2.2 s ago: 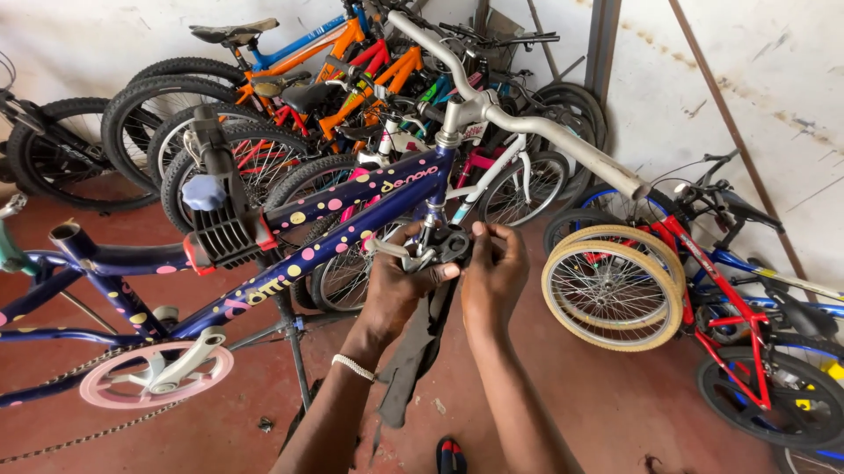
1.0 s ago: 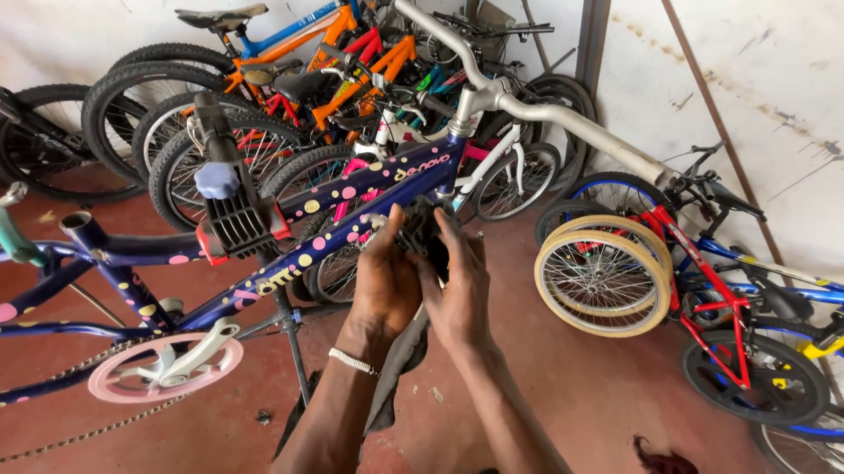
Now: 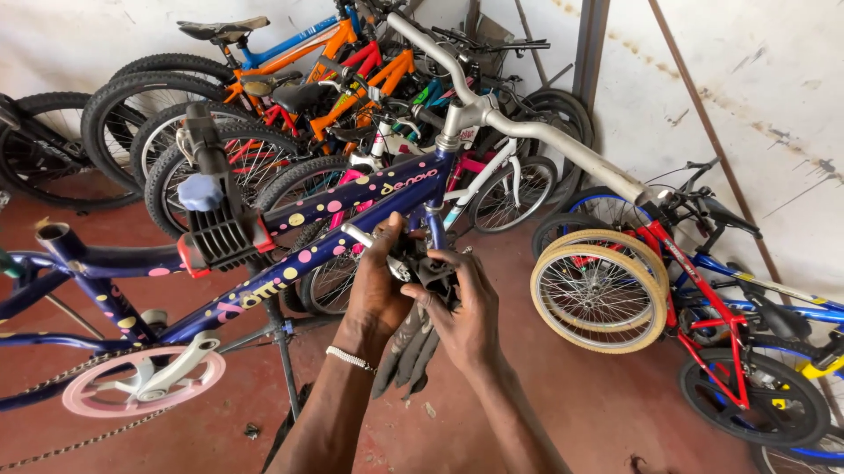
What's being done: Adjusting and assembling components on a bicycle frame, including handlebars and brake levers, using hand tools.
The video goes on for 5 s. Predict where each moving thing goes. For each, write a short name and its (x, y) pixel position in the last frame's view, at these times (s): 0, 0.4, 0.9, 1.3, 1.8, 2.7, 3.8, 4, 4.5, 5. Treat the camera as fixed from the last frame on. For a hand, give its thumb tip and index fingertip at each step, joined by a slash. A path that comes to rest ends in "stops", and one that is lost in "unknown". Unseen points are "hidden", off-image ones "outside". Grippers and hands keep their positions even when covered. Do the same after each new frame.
dark cleaning rag: (415, 329) (432, 323) (424, 350) (421, 336) (421, 334) (425, 326) (407, 233) (383, 275) (325, 246) (322, 251)
black and silver brake lever: hidden (419, 280) (429, 294) (426, 288) (417, 291) hidden (386, 322) (362, 273) (310, 263) (254, 253)
black and silver brake lever: (389, 259) (390, 244) (405, 241) (410, 241) (407, 240) (401, 236) (404, 293) (349, 230) (285, 204) (261, 199)
left hand: (394, 214)/(402, 228) (377, 193)/(398, 226) (394, 202)/(410, 244) (411, 211)/(425, 244) (389, 215)/(409, 245) (365, 202)/(406, 225) (405, 270)/(414, 286) (345, 209)/(357, 211) (275, 178)/(287, 196) (245, 171)/(261, 194)
right hand: (406, 284)/(433, 249) (485, 248)/(481, 244) (418, 280)/(431, 242) (425, 256)/(443, 251) (448, 235)/(445, 221) (414, 263)/(416, 257) (458, 119)/(440, 129) (391, 177)/(389, 167) (310, 193)/(335, 191) (305, 221)/(318, 209)

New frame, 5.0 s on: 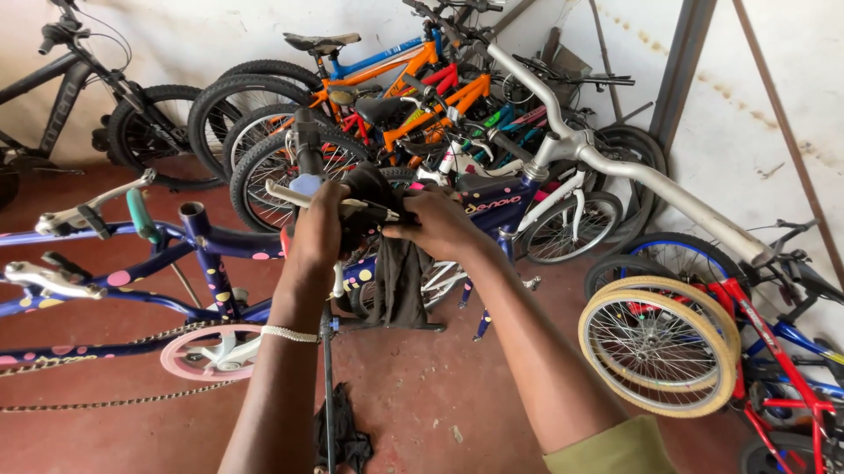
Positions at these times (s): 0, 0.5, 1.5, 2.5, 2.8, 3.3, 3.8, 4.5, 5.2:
dark cleaning rag: (396, 263) (369, 262) (386, 263) stops
black and silver brake lever: (342, 257) (342, 252) (148, 277) (59, 219) (104, 189) (461, 258) (557, 283) (571, 295) (636, 282)
black and silver brake lever: (356, 208) (349, 208) (97, 252) outside (3, 145) (458, 207) (571, 239) (570, 259) (655, 211)
teal T-handle hex key: (141, 216) (141, 216) (141, 216) (79, 120) (160, 54) (553, 246) (612, 295) (656, 325) (688, 334)
left hand: (349, 182)/(356, 204) (344, 180)/(356, 184) (50, 209)/(98, 195) outside/(21, 106) outside/(64, 51) (431, 148)/(517, 204) (575, 193)/(577, 238) (588, 237)/(595, 262) (641, 202)/(655, 226)
right hand: (386, 233)/(397, 223) (392, 173)/(412, 184) (173, 247)/(145, 176) (83, 150)/(46, 107) (156, 105)/(127, 20) (524, 241)/(529, 217) (556, 286)/(595, 266) (588, 313)/(621, 280) (614, 303)/(651, 291)

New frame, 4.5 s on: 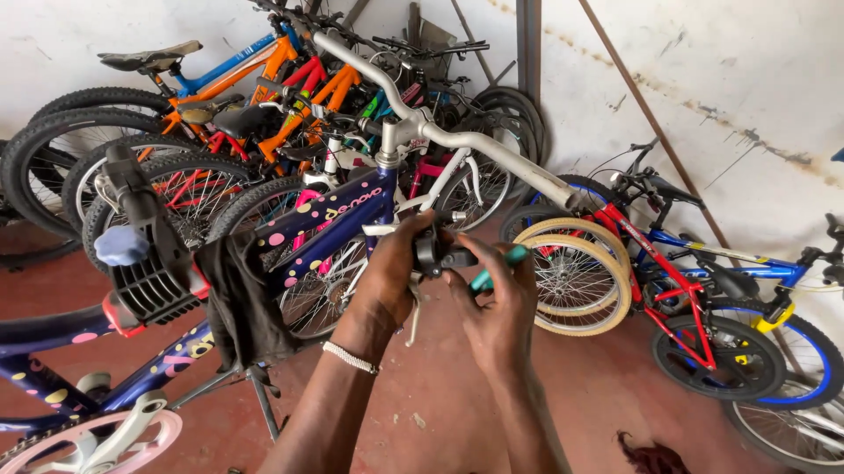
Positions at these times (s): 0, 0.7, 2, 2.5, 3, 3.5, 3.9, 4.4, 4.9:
black and silver brake lever: (427, 263) (468, 236) (624, 191) (630, 201) (617, 240) (581, 239) (547, 255) (605, 216) (638, 205)
black and silver brake lever: (419, 229) (462, 165) (518, 132) (527, 132) (518, 140) (463, 156) (415, 245) (500, 212) (559, 182)
teal T-handle hex key: (498, 270) (518, 272) (606, 245) (595, 245) (575, 268) (505, 284) (463, 300) (515, 313) (624, 253)
silver handlebar: (415, 125) (415, 125) (432, 136) (428, 139) (429, 144) (425, 148) (427, 145) (427, 138) (425, 137)
left hand: (427, 204)/(444, 225) (445, 160)/(469, 179) (554, 155)/(532, 175) (555, 149)/(559, 172) (549, 160)/(551, 180) (509, 167)/(514, 172) (475, 247)/(492, 229) (563, 231)/(563, 210) (591, 211)/(570, 212)
right hand: (447, 275)/(461, 237) (460, 261)/(483, 241) (602, 186)/(594, 210) (603, 190)/(595, 219) (607, 211)/(583, 233) (536, 249)/(537, 233) (497, 252)/(482, 240) (517, 319)/(542, 274) (640, 252)/(630, 246)

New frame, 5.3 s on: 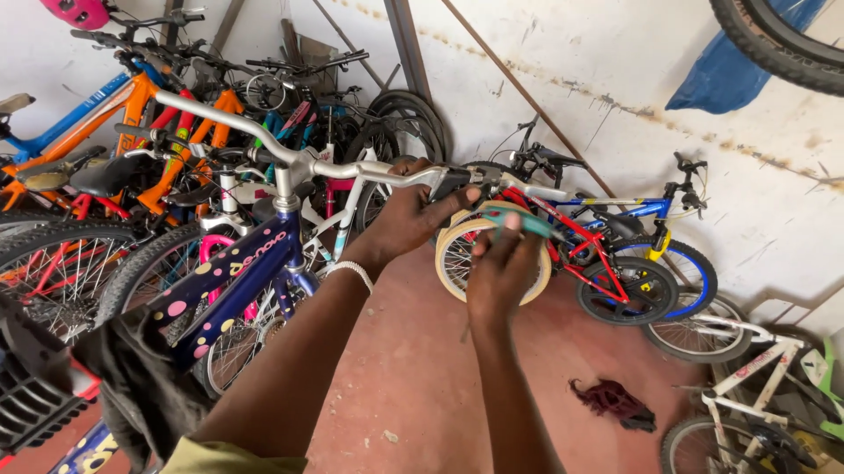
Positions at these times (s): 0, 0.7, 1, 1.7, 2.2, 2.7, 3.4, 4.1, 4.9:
black and silver brake lever: (505, 182) (501, 185) (508, 191) (494, 190) (490, 202) (488, 204) (492, 204) (476, 215) (441, 278)
black and silver brake lever: (438, 180) (441, 216) (445, 217) (437, 218) (440, 222) (439, 222) (431, 223) (416, 232) (343, 284)
teal T-handle hex key: (514, 221) (583, 90) (560, 38) (533, 20) (477, 22) (494, 20) (528, 21) (494, 170) (469, 240)
silver handlebar: (303, 163) (305, 166) (317, 164) (315, 161) (318, 167) (312, 168) (313, 169) (315, 169) (319, 194)
left hand: (471, 200)/(462, 198) (475, 206)/(472, 187) (484, 213)/(482, 191) (474, 216)/(478, 189) (473, 220)/(476, 194) (472, 222)/(475, 193) (473, 221)/(474, 202) (459, 225)/(464, 205) (384, 258)/(395, 217)
right hand: (517, 221)/(505, 224) (609, 80)/(590, 66) (591, 23)/(549, 32) (524, 26)/(513, 26) (459, 29)/(472, 0) (555, 20)/(510, 3) (566, 29)/(474, 44) (498, 191)/(494, 185) (436, 233)/(443, 273)

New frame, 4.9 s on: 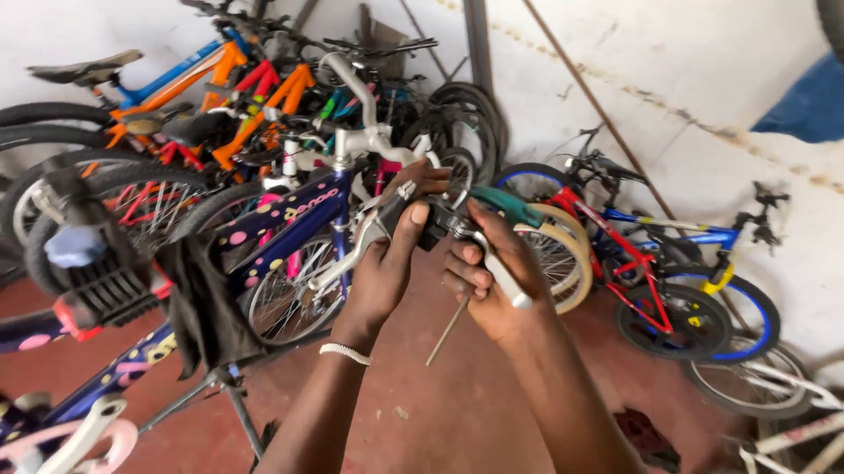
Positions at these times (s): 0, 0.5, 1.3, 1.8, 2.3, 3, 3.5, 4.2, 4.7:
black and silver brake lever: (472, 237) (476, 243) (482, 205) (468, 230) (445, 204) (323, 179) (249, 132) stops
black and silver brake lever: (382, 224) (393, 238) (385, 221) (423, 237) (409, 237) (170, 182) (259, 203) (313, 157) (344, 163)
teal T-handle hex key: (505, 208) (510, 212) (502, 161) (482, 191) (440, 258) (386, 149) (327, 130) (378, 147) (406, 163)
silver handlebar: (374, 137) (390, 148) (377, 140) (393, 129) (395, 125) (368, 143) (351, 145) stops
left hand: (423, 204)/(439, 172) (440, 226)/(448, 190) (432, 202)/(437, 178) (456, 205)/(464, 186) (441, 200)/(448, 185) (189, 148)/(212, 127) (245, 182)/(262, 165) (310, 118)/(315, 123) (369, 160)/(365, 175)
right hand: (475, 197)/(475, 235) (490, 207)/(483, 239) (466, 168)/(463, 191) (455, 197)/(449, 211) (446, 177)/(442, 192) (364, 153)/(353, 136) (317, 152)/(313, 156) (341, 151)/(350, 141) (369, 176)/(379, 159)

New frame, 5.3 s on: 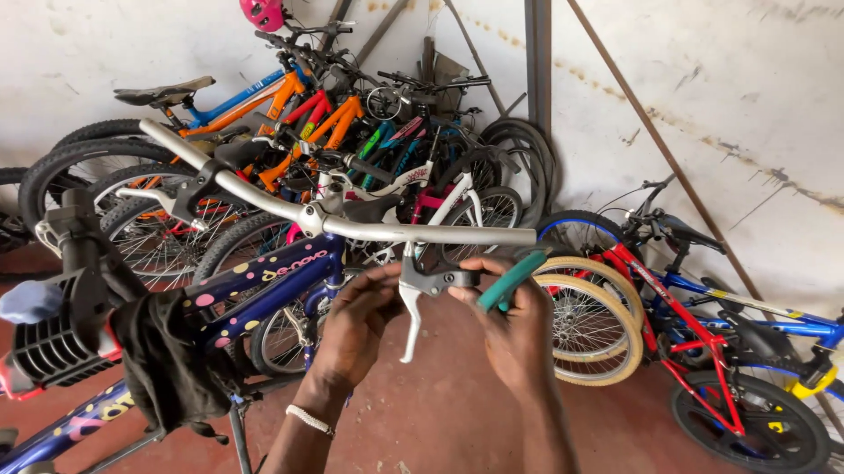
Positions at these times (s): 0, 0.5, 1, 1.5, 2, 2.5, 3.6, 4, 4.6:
black and silver brake lever: (422, 279) (479, 289) (539, 268) (548, 267) (551, 269) (556, 266) (546, 256) (548, 244) (531, 252)
teal T-handle hex key: (512, 280) (545, 280) (589, 268) (589, 256) (568, 215) (601, 233) (600, 278) (612, 252) (573, 282)
silver handlebar: (314, 220) (314, 220) (330, 220) (331, 218) (329, 222) (336, 207) (330, 221) stops
left hand: (384, 293)/(400, 269) (469, 305)/(464, 288) (508, 242)/(506, 229) (537, 236)/(492, 248) (537, 223)/(484, 256) (573, 218)/(546, 238) (556, 210)/(560, 222) (552, 207)/(549, 208) (562, 233)/(555, 224)
right hand: (454, 298)/(463, 269) (509, 285)/(496, 273) (550, 265)/(552, 235) (554, 263)/(557, 227) (565, 254)/(564, 259) (569, 242)/(567, 263) (568, 248)/(544, 261) (572, 227)/(556, 249) (558, 255)/(526, 244)

